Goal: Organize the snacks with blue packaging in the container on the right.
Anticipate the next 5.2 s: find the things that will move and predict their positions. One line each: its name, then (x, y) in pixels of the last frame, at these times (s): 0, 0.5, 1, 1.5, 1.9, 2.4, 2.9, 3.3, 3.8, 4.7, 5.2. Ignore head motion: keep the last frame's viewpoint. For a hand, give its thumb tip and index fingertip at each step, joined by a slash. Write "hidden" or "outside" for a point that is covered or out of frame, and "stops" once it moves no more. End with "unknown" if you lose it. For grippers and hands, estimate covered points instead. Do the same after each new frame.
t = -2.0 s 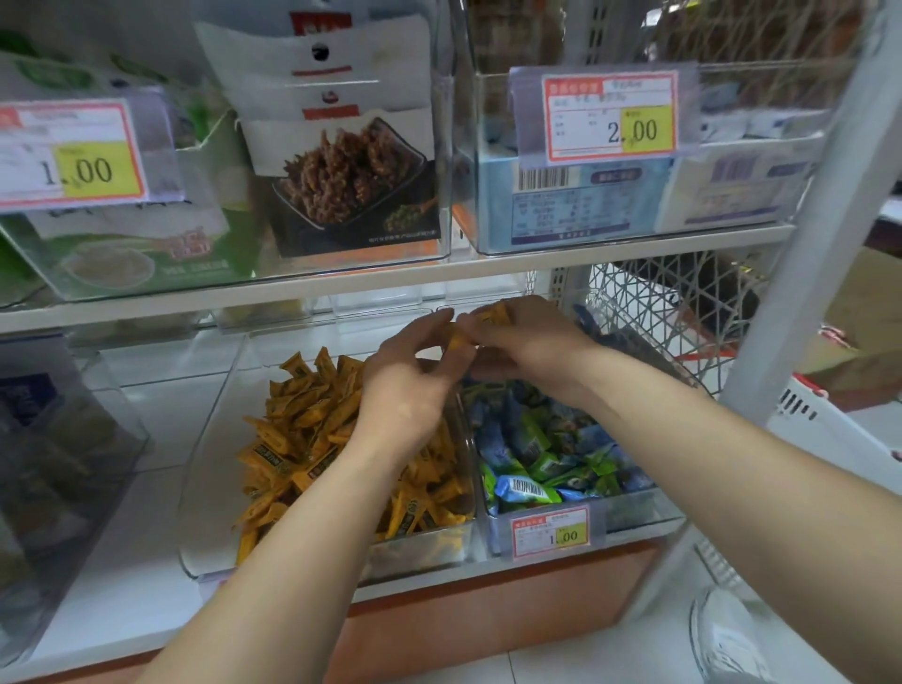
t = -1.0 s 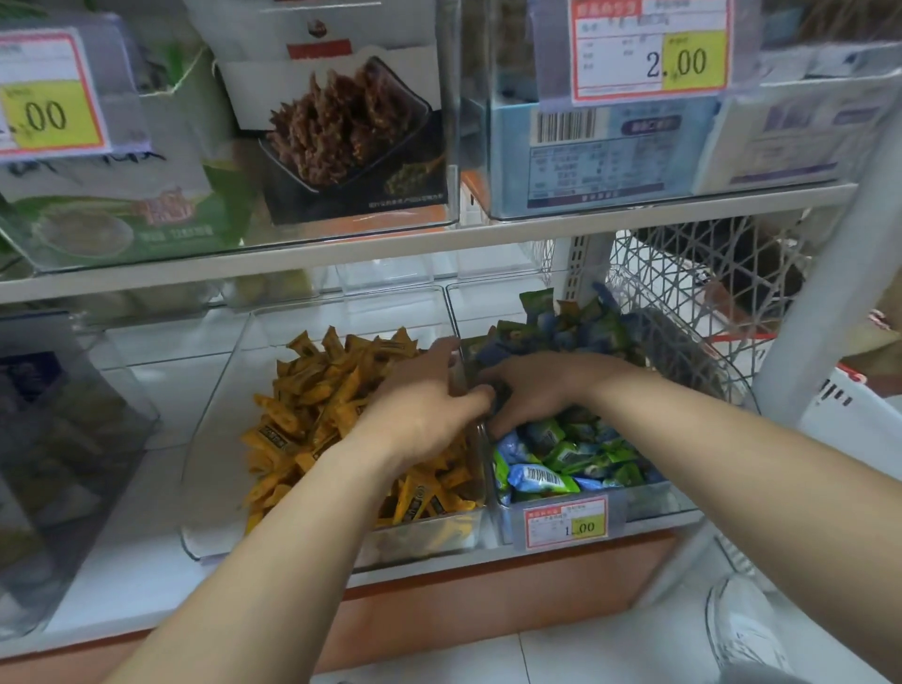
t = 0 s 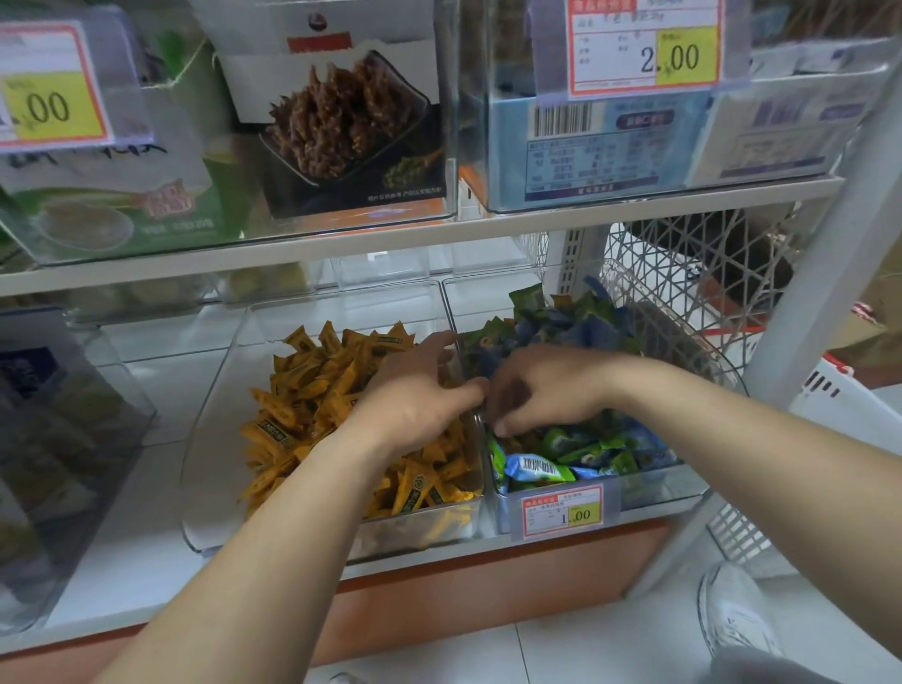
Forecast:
blue and green snack packets: (564, 451) (564, 451) (564, 451) (525, 465) (573, 372) (616, 377) (616, 377) (609, 377) (607, 378) (570, 360) (570, 360)
few yellow snack packets: hidden hidden hidden hidden (534, 461) hidden hidden hidden hidden (450, 383) (434, 381)
left hand: (490, 380)/(459, 325) (491, 380)/(460, 327) (491, 358)/(474, 304) (429, 353)/(415, 319) (490, 443)/(467, 393) (620, 509)/(568, 468) (571, 497)/(573, 458) (547, 467)/(566, 467) (599, 522)/(574, 467) (478, 368)/(468, 367) (459, 368)/(454, 368)
right hand: (494, 429)/(493, 425) (486, 456)/(490, 423) (492, 344)/(505, 333) (515, 471)/(504, 433) (559, 358)/(553, 340) (583, 393)/(582, 354) (579, 397)/(579, 357) (580, 396)/(580, 356) (581, 398)/(580, 356) (541, 458)/(541, 461) (511, 452)/(511, 450)

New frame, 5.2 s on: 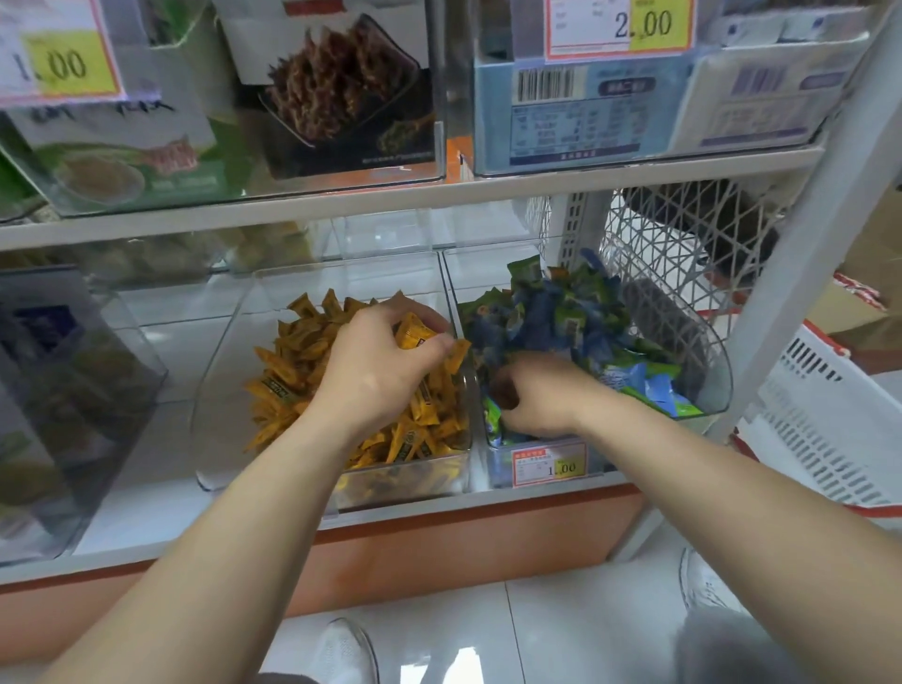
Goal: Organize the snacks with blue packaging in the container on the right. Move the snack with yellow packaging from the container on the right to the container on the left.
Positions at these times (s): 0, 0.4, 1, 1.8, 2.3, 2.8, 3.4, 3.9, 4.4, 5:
few yellow snack packets: (426, 341) (420, 345) (420, 346) (438, 330) (451, 319) (316, 311) hidden hidden hidden hidden
handful of yellow snack packets: hidden hidden hidden (518, 329) (509, 311) (393, 300) (422, 320) hidden hidden hidden
yellow snack packet: hidden hidden hidden (537, 422) (537, 422) (537, 422) (537, 422) (537, 422) (529, 387) (517, 337)
left hand: (450, 330)/(445, 329) (443, 337)/(438, 332) (445, 339)/(440, 332) (448, 336)/(462, 313) (498, 311)/(487, 300) (332, 310)/(320, 289) (405, 332)/(384, 284) (408, 337)/(392, 315) (495, 372)/(488, 335) (534, 349)/(526, 313)
right hand: (500, 415)/(500, 413) (504, 450)/(484, 390) (498, 440)/(489, 423) (511, 290)/(514, 293) (508, 249)/(495, 281) (377, 262)/(383, 293) (457, 245)/(442, 246) (418, 327)/(411, 310) (514, 424)/(511, 414) (531, 320)/(537, 321)

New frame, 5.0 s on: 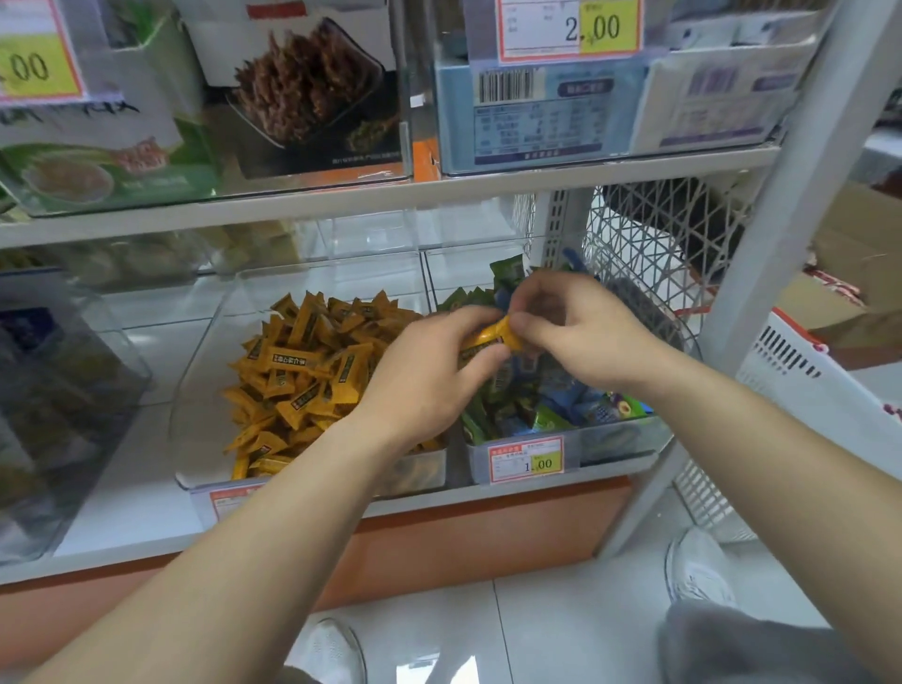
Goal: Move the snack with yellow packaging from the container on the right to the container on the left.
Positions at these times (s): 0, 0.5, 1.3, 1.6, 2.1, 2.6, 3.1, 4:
yellow snack packet: (493, 334) (430, 320) (424, 324) (433, 322) (433, 323) (431, 325) (429, 320) (434, 298)
yellow snack packet: hidden hidden hidden (511, 423) (482, 429) (488, 424) (495, 419) (466, 345)
left hand: (507, 344)/(501, 310) (443, 319)/(432, 299) (434, 325)/(425, 301) (447, 324)/(434, 301) (448, 325)/(435, 303) (445, 326)/(433, 309) (442, 324)/(438, 316) (450, 304)/(454, 294)
right hand: (506, 316)/(510, 318) (459, 435)/(477, 426) (478, 436)/(489, 428) (492, 380)/(502, 377) (479, 460)/(463, 409) (476, 486)/(461, 437) (486, 446)/(471, 424) (461, 316)/(449, 318)

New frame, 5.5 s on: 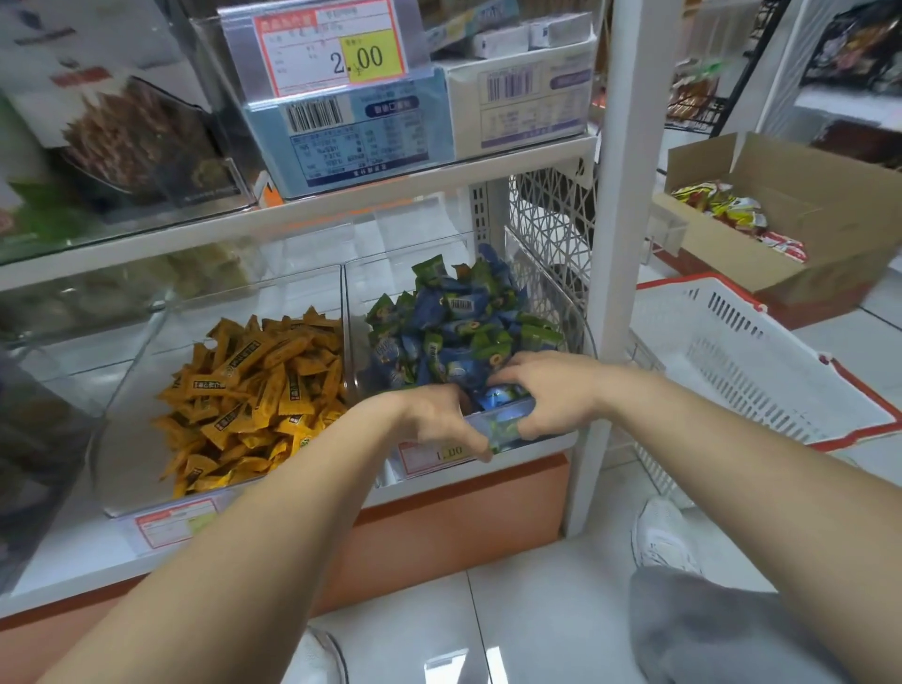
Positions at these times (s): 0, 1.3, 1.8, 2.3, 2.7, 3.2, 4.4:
small bunch of yellow snack packets: hidden hidden hidden hidden (515, 374) hidden (534, 358)
left hand: (494, 454)/(475, 415) (367, 324)/(357, 314) (492, 372)/(490, 343) (572, 385)/(555, 352) (460, 385)/(461, 352) (539, 370)/(544, 371) (551, 378)/(537, 334)
right hand: (513, 433)/(484, 383) (427, 374)/(426, 355) (607, 352)/(637, 341) (575, 357)/(599, 312) (575, 354)/(604, 315) stops

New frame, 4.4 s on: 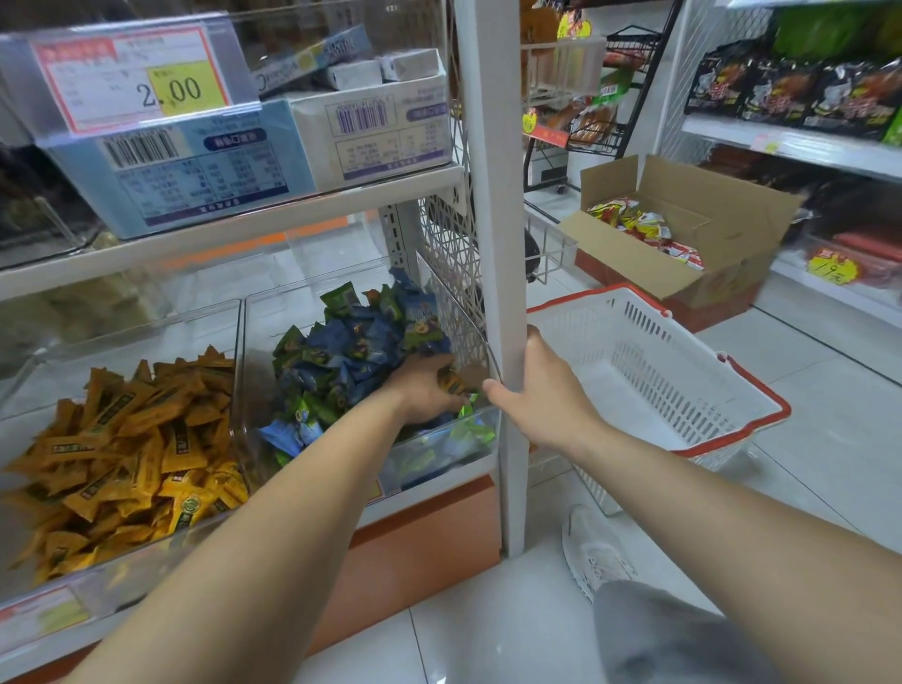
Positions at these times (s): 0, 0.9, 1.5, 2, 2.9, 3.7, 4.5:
small bunch of yellow snack packets: (454, 381) (444, 344) (373, 353) (283, 355) (229, 341) hidden hidden
left hand: (468, 401)/(455, 356) (466, 359)/(451, 327) (368, 333)/(362, 323) (268, 338)/(275, 337) (242, 346)/(231, 354) (276, 374)/(260, 332) (276, 380)/(269, 347)
right hand: (484, 377)/(505, 340) (483, 390)/(513, 354) (346, 393)/(367, 316) (289, 368)/(302, 334) (255, 367)/(242, 355) (335, 306)/(346, 287) (308, 402)/(320, 373)

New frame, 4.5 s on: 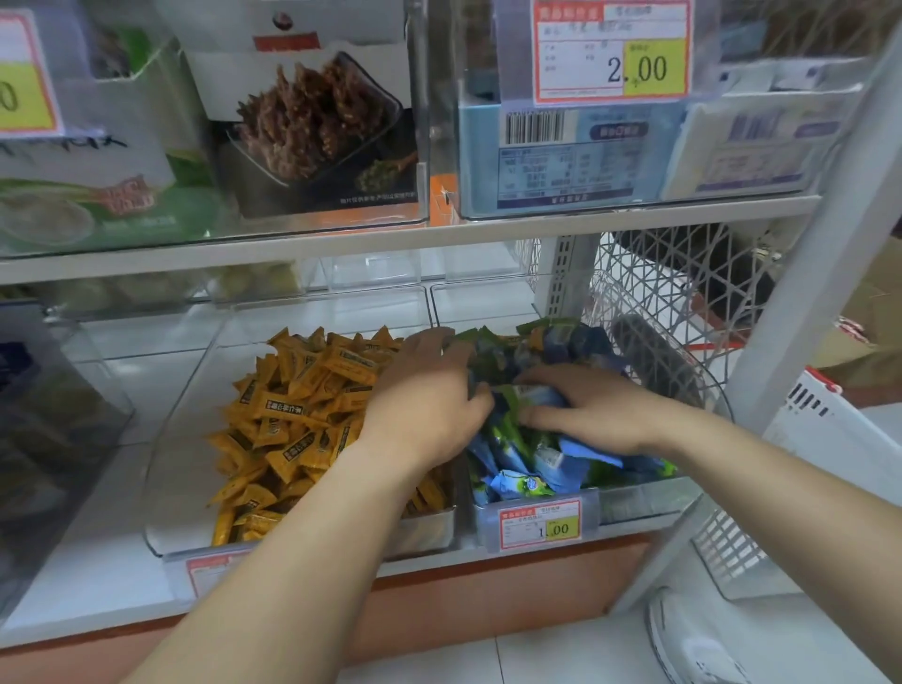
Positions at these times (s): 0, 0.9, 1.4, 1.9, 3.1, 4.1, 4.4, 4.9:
bunch of yellow snack packets: hidden hidden (547, 355) hidden (570, 338) (387, 297) (358, 343) hidden
left hand: (483, 382)/(469, 343) (552, 437)/(517, 437) (553, 435)/(519, 433) (551, 433)/(522, 432) (561, 417)/(543, 387) (373, 309)/(341, 278) (348, 340)/(317, 288) (477, 367)/(466, 339)
right hand: (517, 413)/(508, 381) (538, 364)/(527, 353) (536, 342)/(549, 348) (510, 391)/(509, 376) (533, 327)/(543, 307) (377, 271)/(372, 288) (336, 300)/(336, 300) (529, 310)/(525, 294)

